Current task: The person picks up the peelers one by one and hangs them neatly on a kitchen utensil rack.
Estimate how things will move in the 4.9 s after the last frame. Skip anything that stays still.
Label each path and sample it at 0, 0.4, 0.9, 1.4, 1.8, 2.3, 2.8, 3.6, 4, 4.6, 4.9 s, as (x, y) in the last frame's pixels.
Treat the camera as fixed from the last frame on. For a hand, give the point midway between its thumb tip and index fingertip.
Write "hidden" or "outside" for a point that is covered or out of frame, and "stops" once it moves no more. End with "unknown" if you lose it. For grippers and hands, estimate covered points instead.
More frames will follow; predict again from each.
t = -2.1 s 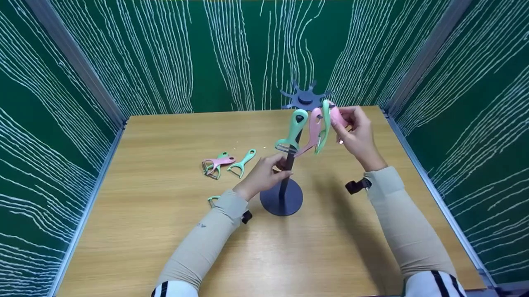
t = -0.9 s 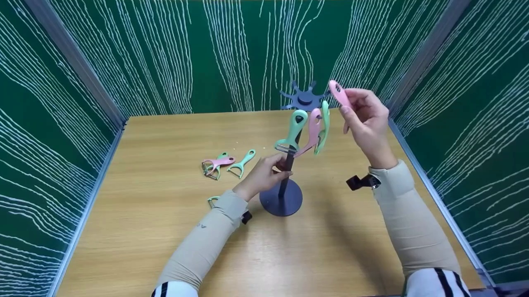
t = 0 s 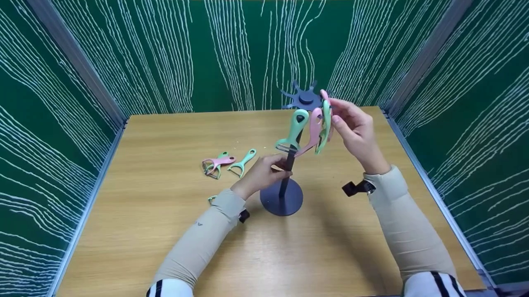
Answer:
pink peeler: (330, 113) (323, 96) stops
mint green peeler: (212, 199) (212, 199) (212, 199) (212, 199) (212, 199) (230, 197) (232, 195) (232, 165) (233, 153) (239, 135) (243, 128)
left hand: (302, 167) (286, 160) (266, 166) (252, 180) (246, 188) (244, 194) (241, 197) (245, 164) (245, 152) (252, 136) (256, 128)
right hand: (340, 107) (340, 115) (325, 134) (305, 157) (298, 161) stops

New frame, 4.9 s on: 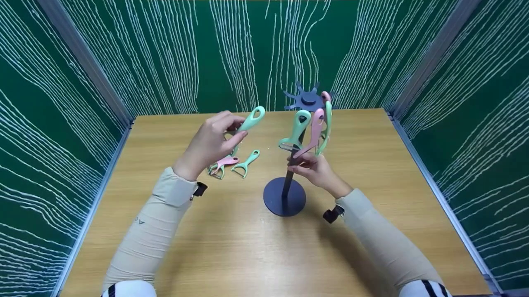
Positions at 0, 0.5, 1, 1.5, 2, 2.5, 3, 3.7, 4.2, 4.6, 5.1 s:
mint green peeler: (245, 127) (252, 122) (265, 123) (276, 125) (280, 125) (287, 128) stops
left hand: (258, 128) (266, 123) (280, 123) (289, 126) (291, 129) (274, 138) (264, 151) (264, 156) (262, 158) (259, 164) (256, 170)

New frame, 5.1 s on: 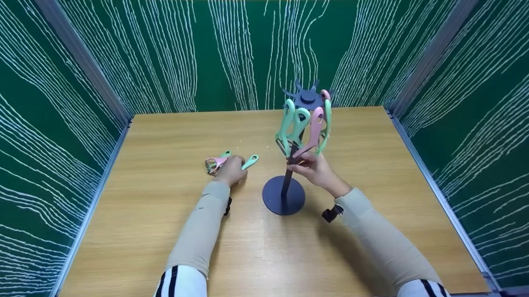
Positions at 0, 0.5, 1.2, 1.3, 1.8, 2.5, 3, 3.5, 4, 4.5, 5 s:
mint green peeler: (246, 166) (247, 164) (244, 149) (244, 145) (247, 129) (255, 113) (269, 108) (277, 118) (290, 130) stops
left hand: (255, 169) (257, 166) (257, 148) (257, 145) (261, 130) (267, 113) (283, 109) (290, 120) (300, 134) (300, 136) (283, 145)

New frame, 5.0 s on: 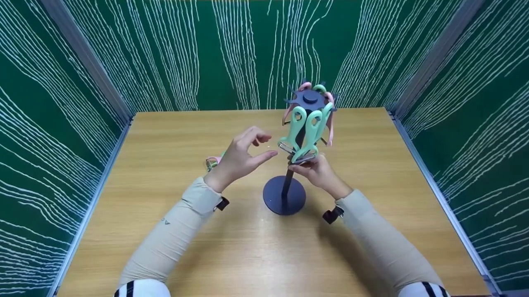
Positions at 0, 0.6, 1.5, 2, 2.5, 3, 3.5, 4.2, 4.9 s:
pink peeler: (217, 159) (217, 159) (217, 159) (217, 159) (223, 160) (226, 159) (226, 154) (230, 144) (239, 134)
left hand: (284, 145) (259, 155) (244, 155) (239, 155) (235, 159) (236, 160) (238, 153) (243, 142) (254, 131)

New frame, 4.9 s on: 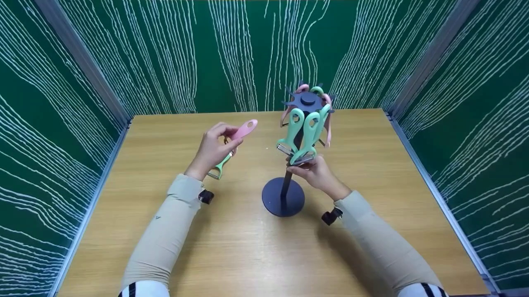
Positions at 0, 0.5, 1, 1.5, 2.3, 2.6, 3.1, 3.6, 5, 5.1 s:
pink peeler: (237, 136) (249, 129) (259, 122) (271, 117) (288, 125) stops
left hand: (252, 133) (262, 128) (271, 122) (283, 117) (297, 130) (297, 132) (271, 135) (262, 145) (244, 155) (242, 156)

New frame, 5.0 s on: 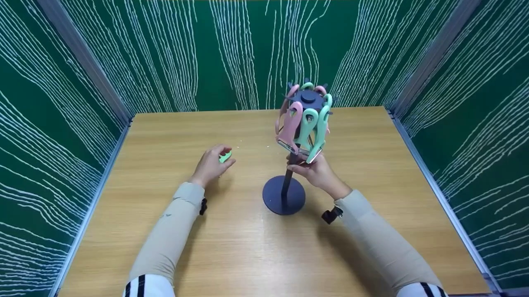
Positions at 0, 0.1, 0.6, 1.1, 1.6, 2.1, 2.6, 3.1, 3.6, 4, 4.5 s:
light green peeler: (223, 159) (223, 159) (223, 159) (221, 159) (219, 159) (218, 152) (219, 147) (225, 140) (230, 132) (236, 126) (246, 123)
left hand: (245, 153) (243, 154) (237, 156) (234, 162) (231, 161) (233, 150) (235, 146) (240, 142) (249, 136) (256, 131) (263, 124)

